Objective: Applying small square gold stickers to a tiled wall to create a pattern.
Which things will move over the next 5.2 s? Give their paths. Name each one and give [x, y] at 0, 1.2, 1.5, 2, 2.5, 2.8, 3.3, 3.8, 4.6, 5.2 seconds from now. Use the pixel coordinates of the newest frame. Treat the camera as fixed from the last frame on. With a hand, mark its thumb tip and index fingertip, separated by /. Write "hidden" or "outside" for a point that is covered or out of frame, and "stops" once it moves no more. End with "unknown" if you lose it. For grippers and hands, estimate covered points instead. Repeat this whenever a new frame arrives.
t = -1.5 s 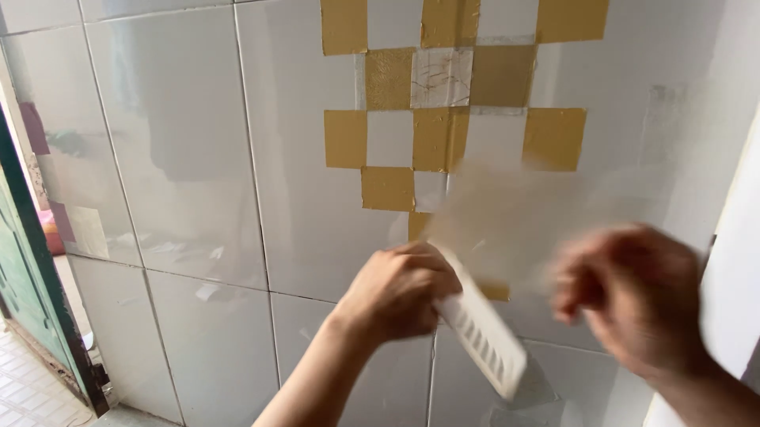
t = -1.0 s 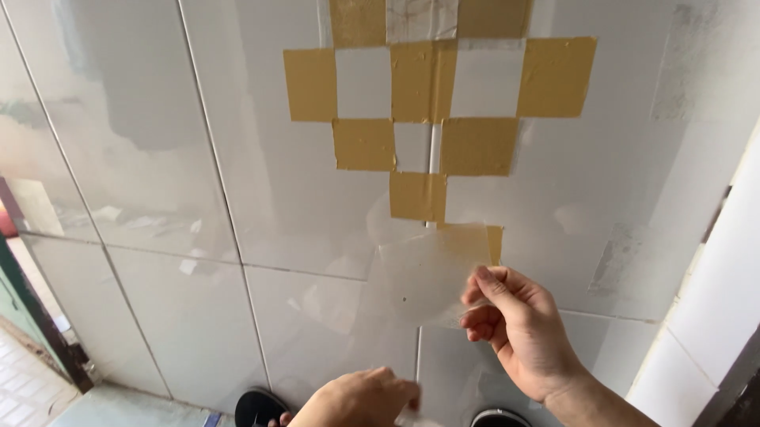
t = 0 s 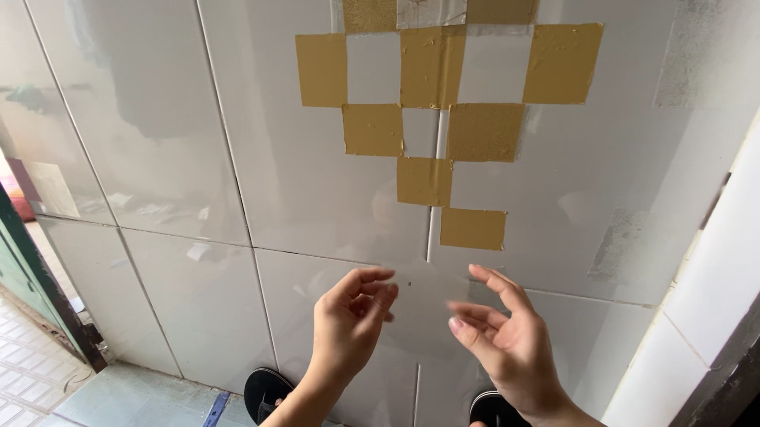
clear adhesive sheet: [425, 306] [431, 323] [456, 306] [475, 327] [489, 325] [484, 321] [481, 328] [410, 376] [481, 323] [475, 241]
orange-handled scissors: hidden hidden hidden hidden hidden hidden outside outside [227, 419] [382, 280]
left hand: [392, 288]/[392, 280] [377, 307]/[371, 310] [419, 362]/[410, 343] [415, 327]/[423, 333] [409, 320]/[416, 318] [447, 384]/[454, 373] outside outside outside/[211, 421] [416, 292]/[402, 276]
right hand: [455, 326]/[471, 275] [502, 337]/[512, 327] [473, 316]/[500, 275] [479, 332]/[510, 286] [484, 345]/[514, 284] [482, 346]/[513, 282] [485, 377]/[513, 284] [431, 422]/[422, 349] [490, 356]/[484, 313] [472, 237]/[472, 226]

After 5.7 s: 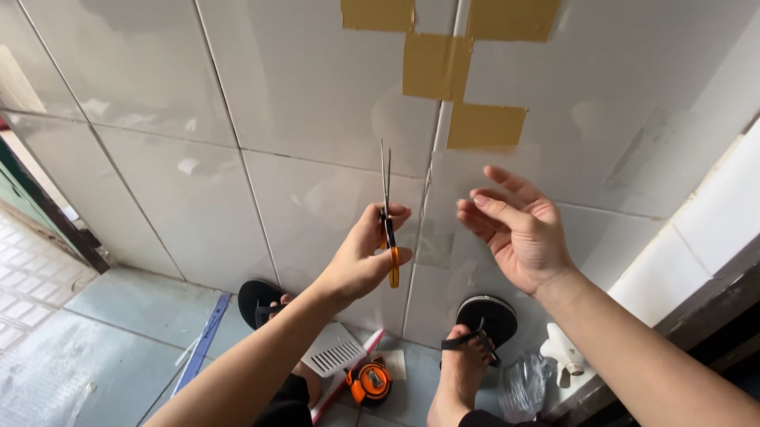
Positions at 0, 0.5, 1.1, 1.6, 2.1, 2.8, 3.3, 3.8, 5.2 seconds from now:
clear adhesive sheet: [484, 190] [466, 211] [452, 193] [485, 205] [423, 260] [428, 338] [504, 156] [528, 198] [384, 315]
orange-handled scissors: [387, 223] [385, 203] [362, 217] [404, 254] [329, 259] [331, 320] [332, 340] [424, 292] [327, 328]
left hand: [406, 253]/[403, 213] [428, 219]/[408, 200] [398, 222]/[385, 203] [429, 284]/[427, 242] [364, 281]/[354, 249] [362, 343]/[353, 306] [370, 372]/[363, 297] [456, 327]/[446, 274] [363, 340]/[353, 313]
right hand: [481, 198]/[488, 173] [465, 224]/[470, 200] [458, 217]/[473, 185] [471, 220]/[487, 197] [425, 279]/[431, 255] [453, 377]/[442, 344] [543, 199]/[572, 163] [508, 231]/[527, 210] [400, 327]/[403, 293]

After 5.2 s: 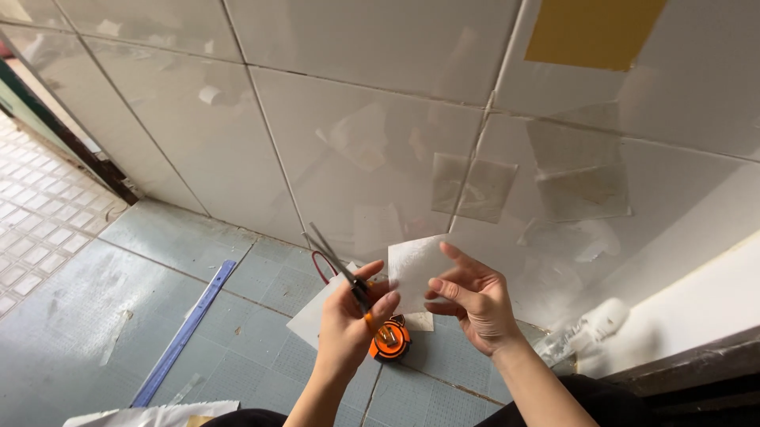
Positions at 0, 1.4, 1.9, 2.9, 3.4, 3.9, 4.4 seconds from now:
clear adhesive sheet: [418, 270] [455, 258] [445, 268] stops
orange-handled scissors: [354, 282] [406, 330] [407, 321] stops
left hand: [394, 297]/[383, 265] [416, 361]/[412, 337] [417, 352]/[414, 336] [417, 345]/[415, 328] [417, 345]/[415, 325] [419, 346]/[415, 326] [407, 342]/[415, 329]
right hand: [436, 285]/[441, 246] [461, 268]/[468, 255] [447, 273]/[456, 262] stops

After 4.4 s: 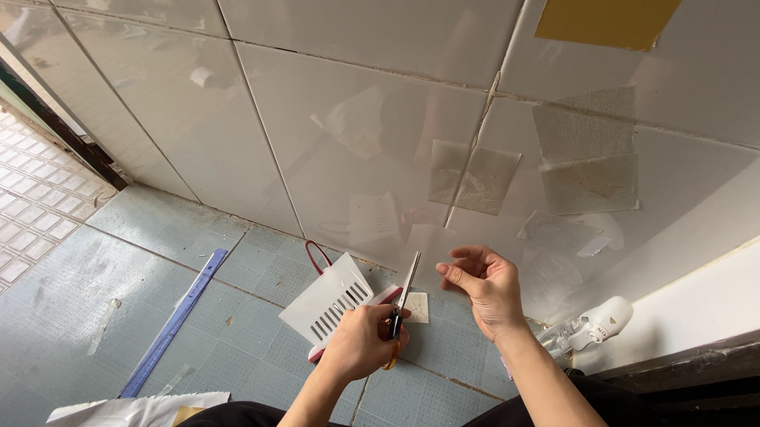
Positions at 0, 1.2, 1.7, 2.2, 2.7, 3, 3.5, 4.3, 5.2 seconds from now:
clear adhesive sheet: [441, 260] [433, 261] [427, 259] [404, 272] [391, 274] [417, 277] [438, 246] [430, 262] [430, 262]
orange-handled scissors: [399, 313] [402, 316] [394, 314] [347, 277] [337, 279] [356, 284] [389, 317] stops
left hand: [401, 336]/[409, 323] [405, 341]/[413, 326] [400, 344]/[410, 300] [377, 288]/[381, 269] [375, 290]/[366, 268] [392, 299]/[384, 276] [396, 351]/[398, 320] [394, 346]/[402, 323] [397, 338]/[399, 326]
right hand: [441, 269]/[451, 256] [438, 273]/[442, 257] [451, 265]/[451, 254] [427, 281]/[396, 286] [436, 286]/[421, 243] [413, 293]/[416, 266] [447, 267]/[454, 244] [431, 280]/[435, 253] [431, 280]/[437, 252]

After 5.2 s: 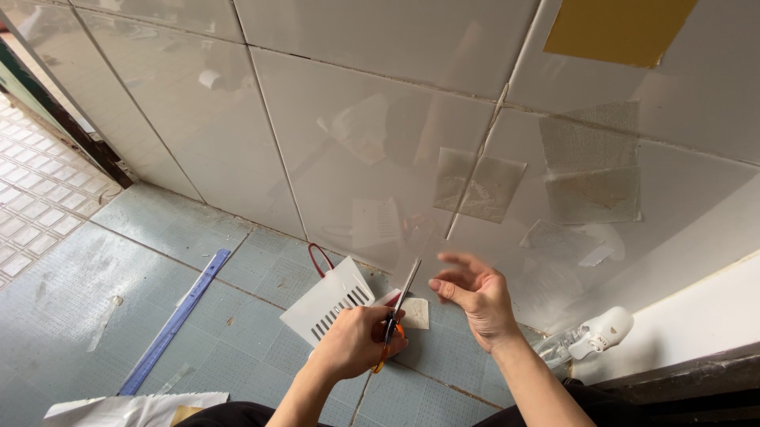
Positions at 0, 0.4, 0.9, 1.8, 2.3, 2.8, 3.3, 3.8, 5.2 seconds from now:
clear adhesive sheet: [432, 267] [432, 265] [432, 264] [427, 270] [433, 266] [426, 278] [425, 278] [422, 280] [417, 284]
orange-handled scissors: [393, 319] [393, 318] [393, 318] [395, 317] [394, 317] [392, 316] [392, 316] [392, 313] [374, 296]
left hand: [398, 341]/[400, 330] [400, 342]/[401, 328] [402, 345]/[403, 328] [404, 345]/[403, 322] [405, 347]/[402, 326] [400, 342]/[393, 338] [405, 340]/[402, 327] [405, 337]/[406, 323] [397, 306]/[392, 284]
right hand: [433, 285]/[440, 257] [433, 284]/[439, 257] [433, 284]/[440, 258] [421, 293]/[427, 269] [433, 283]/[436, 261] [420, 293]/[423, 269] [418, 294]/[419, 273] [414, 298]/[415, 275] [408, 304]/[408, 284]

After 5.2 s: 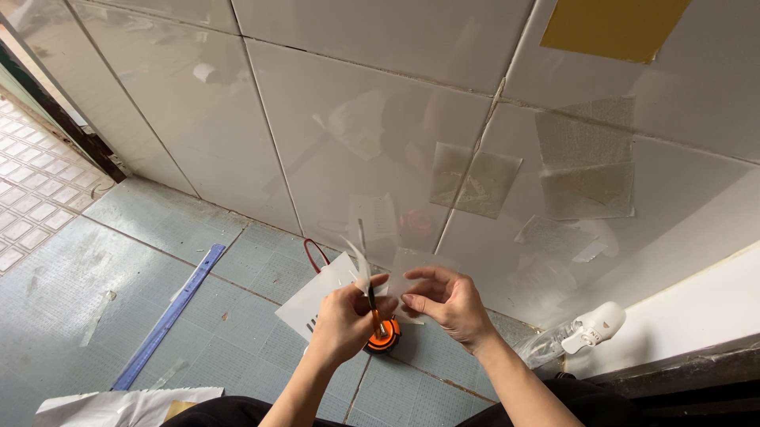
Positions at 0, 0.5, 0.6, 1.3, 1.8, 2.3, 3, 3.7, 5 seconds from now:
clear adhesive sheet: [413, 280] [399, 303] [401, 303] [403, 335] [408, 299] [419, 268] [418, 261] stops
orange-handled scissors: [370, 292] [350, 285] [342, 280] [343, 282] [331, 273] [380, 305] [376, 312] [374, 308] [372, 314]
left hand: [394, 302]/[389, 280] [375, 298]/[373, 273] [375, 293]/[366, 271] [380, 307]/[370, 272] [363, 282]/[345, 260] [384, 338]/[403, 294] [376, 344]/[371, 335] [379, 335]/[363, 335] [384, 343]/[366, 336]
right hand: [404, 300]/[405, 280] [393, 319]/[389, 296] [403, 313]/[387, 292] [421, 308]/[383, 307] [411, 298]/[409, 294] [424, 270]/[425, 263] [421, 274]/[422, 261] [416, 276]/[420, 263] [422, 271]/[426, 258]

